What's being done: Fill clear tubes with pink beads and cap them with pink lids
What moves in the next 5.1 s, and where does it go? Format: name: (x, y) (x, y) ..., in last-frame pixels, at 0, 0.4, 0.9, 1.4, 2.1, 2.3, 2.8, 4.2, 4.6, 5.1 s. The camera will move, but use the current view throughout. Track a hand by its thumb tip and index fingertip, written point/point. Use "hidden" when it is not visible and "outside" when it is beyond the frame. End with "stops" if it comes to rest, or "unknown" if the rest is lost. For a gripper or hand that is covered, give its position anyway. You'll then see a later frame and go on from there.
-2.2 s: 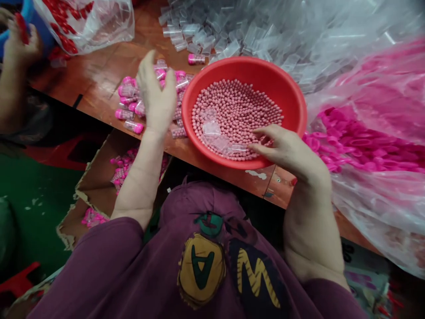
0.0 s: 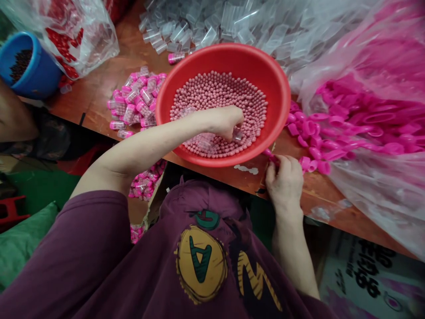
clear plastic tube: (237, 135) (240, 127) (246, 114) (235, 130) (233, 127) (233, 126) (229, 125) (223, 127) (226, 132) (226, 134)
pink flip-top lid: (272, 157) (266, 160) (271, 162) (249, 114) (238, 115) (234, 116) (247, 110) (222, 118) (232, 123) (230, 117)
left hand: (229, 138)/(232, 139) (228, 125)/(235, 129) (240, 129)/(246, 121) (233, 129)/(243, 121) (230, 125)/(237, 119) (231, 125)/(235, 118) (225, 120)/(230, 114) (230, 121)/(230, 118) (235, 121)/(230, 123) (233, 116)/(228, 126)
right hand: (272, 162)/(269, 155) (272, 165)/(266, 160) (269, 163)/(269, 163) (254, 125)/(255, 116) (246, 124)/(242, 118) (242, 125)/(236, 119) (251, 117)/(250, 110) (232, 130)/(226, 119) (242, 100)/(235, 95) (211, 146)/(227, 100)

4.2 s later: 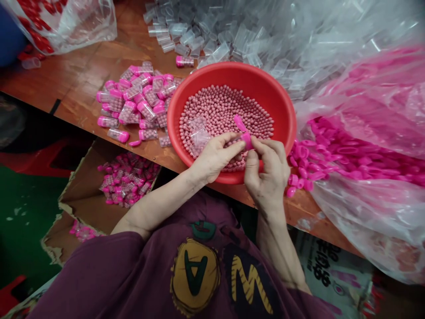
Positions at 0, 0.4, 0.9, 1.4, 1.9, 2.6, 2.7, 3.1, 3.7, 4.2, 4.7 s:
clear plastic tube: (238, 144) (246, 153) (246, 154) (249, 154) (241, 148) (242, 150) (226, 128) hidden hidden hidden hidden
pink flip-top lid: (245, 138) (257, 146) (255, 139) (253, 140) (247, 138) (246, 140) (230, 118) hidden hidden hidden hidden
clear plastic tube: hidden hidden hidden hidden hidden hidden (218, 162) (216, 156) (226, 141) (252, 128) (250, 135)
left hand: (249, 141)/(249, 138) (263, 146)/(253, 145) (257, 139)/(251, 148) (259, 145)/(251, 135) (246, 134)/(249, 143) (254, 134)/(249, 134) (232, 110)/(230, 111) (215, 125)/(221, 128) (220, 136)/(225, 135) (258, 133)/(253, 122) (233, 140)/(235, 144)
right hand: (255, 152)/(248, 140) (274, 127)/(262, 119) (226, 163)/(260, 125) (231, 159)/(261, 126) (228, 159)/(248, 127) (230, 157)/(252, 127) (241, 154)/(269, 120) (217, 161)/(221, 157) (228, 147)/(225, 136) (248, 133)/(248, 126) unknown

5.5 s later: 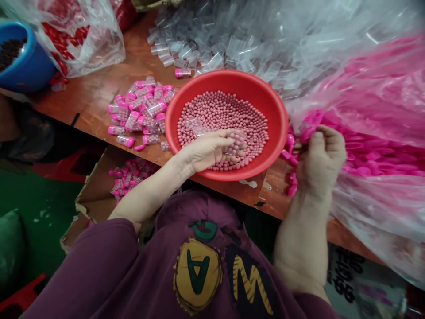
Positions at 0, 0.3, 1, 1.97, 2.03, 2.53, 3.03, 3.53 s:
clear plastic tube: (234, 142) (229, 150) (228, 142) (228, 143) (226, 143) (227, 146) (228, 157) (228, 145)
pink flip-top lid: (308, 133) (246, 139) (243, 131) (240, 134) (239, 134) (240, 140) (247, 151) (239, 133)
left hand: (237, 139)/(247, 133) (231, 136)/(243, 137) (234, 134)/(239, 137) (245, 136)/(238, 143) (245, 136)/(237, 143) (245, 141)/(245, 146) (252, 147)/(243, 155) (238, 135)/(236, 143)
right hand: (310, 130)/(310, 127) (256, 131)/(252, 129) (246, 139)/(243, 128) (243, 138)/(239, 132) (244, 139)/(238, 133) (244, 142)/(233, 132) (262, 107)/(226, 126) (219, 157)/(241, 123)

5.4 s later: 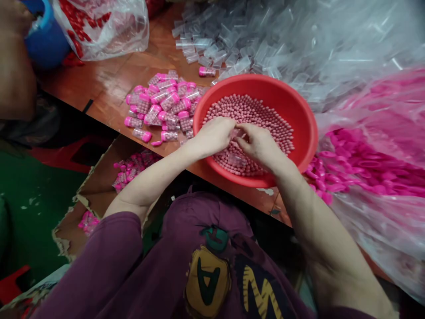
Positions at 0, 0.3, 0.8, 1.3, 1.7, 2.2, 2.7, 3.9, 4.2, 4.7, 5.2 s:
clear plastic tube: (236, 133) (259, 134) (272, 142) (288, 152) (276, 154) (268, 152) (267, 152) (276, 160) (271, 162) (265, 150) (265, 144)
pink flip-top lid: hidden hidden hidden hidden (334, 149) (284, 142) (298, 135) (293, 158) (282, 162) (270, 138) (270, 134)
left hand: (229, 134)/(234, 137) (252, 137)/(253, 136) (256, 156)/(261, 159) (282, 163)/(282, 160) (277, 149)/(283, 155) (268, 143)/(280, 146) (266, 142)/(276, 146) (291, 152)/(284, 155) (292, 158)/(280, 158) (273, 141)/(271, 139) (285, 135)/(275, 133)
right hand: (235, 137)/(230, 128) (258, 131)/(263, 131) (358, 158)/(355, 153) (299, 169)/(301, 170) (333, 143)/(342, 151) (291, 145)/(288, 137) (300, 138)/(295, 135) (355, 117)/(292, 107) (291, 117)/(254, 114) (250, 158)/(272, 128) (241, 152)/(261, 124)

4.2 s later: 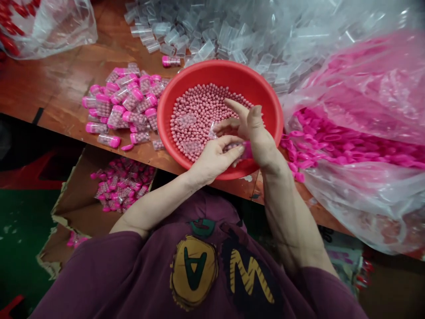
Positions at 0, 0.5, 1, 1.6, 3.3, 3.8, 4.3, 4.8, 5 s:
clear plastic tube: (237, 152) (233, 139) (230, 134) hidden hidden hidden hidden hidden hidden
pink flip-top lid: (247, 150) (236, 127) (233, 123) hidden hidden hidden hidden hidden hidden
clear plastic tube: (213, 130) (213, 130) (213, 130) (213, 130) (224, 109) (239, 117) (256, 125) (245, 145) (245, 146)
pink flip-top lid: hidden hidden hidden hidden hidden hidden hidden (302, 127) (264, 128)
left hand: (255, 144)/(245, 146) (238, 130)/(236, 127) (245, 122)/(237, 121) (187, 118)/(192, 121) (216, 119)/(226, 107) (225, 124)/(227, 127) (252, 134)/(259, 128) (246, 135)/(256, 139) (249, 138)/(251, 139)
right hand: (247, 103)/(218, 103) (221, 149)/(236, 116) (211, 144)/(223, 113) (232, 134)/(226, 132) (209, 127)/(214, 121) (232, 171)/(220, 163) (263, 156)/(260, 150) (292, 134)/(295, 125) (260, 140)/(260, 121)

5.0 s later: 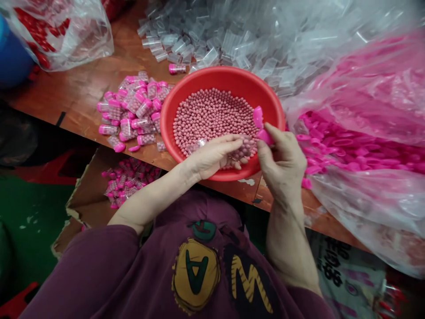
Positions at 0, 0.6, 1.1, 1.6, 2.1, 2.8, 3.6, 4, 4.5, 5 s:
clear plastic tube: (244, 149) (233, 145) (235, 145) (238, 146) (240, 153) (239, 151) (240, 154) (223, 140) hidden hidden
pink flip-top lid: (262, 131) (255, 128) (240, 134) (246, 137) (251, 147) (247, 139) (245, 144) (227, 127) hidden hidden
clear plastic tube: hidden hidden (200, 145) (200, 145) (200, 145) (200, 145) (200, 145) (200, 146) (199, 147) (224, 121)
left hand: (248, 141)/(251, 142) (233, 131)/(241, 135) (243, 140)/(245, 143) (244, 141)/(245, 135) (255, 147)/(251, 146) (246, 139)/(247, 141) (244, 146)/(247, 149) (224, 126)/(231, 128) (200, 118)/(205, 119) (233, 127)/(229, 127)
right hand: (258, 142)/(259, 124) (260, 138)/(256, 128) (247, 140)/(242, 137) (252, 140)/(247, 138) (271, 121)/(251, 119) (227, 156)/(248, 129) (226, 158)/(240, 139) (223, 158)/(258, 118) (205, 151)/(203, 145) (221, 136)/(226, 129)

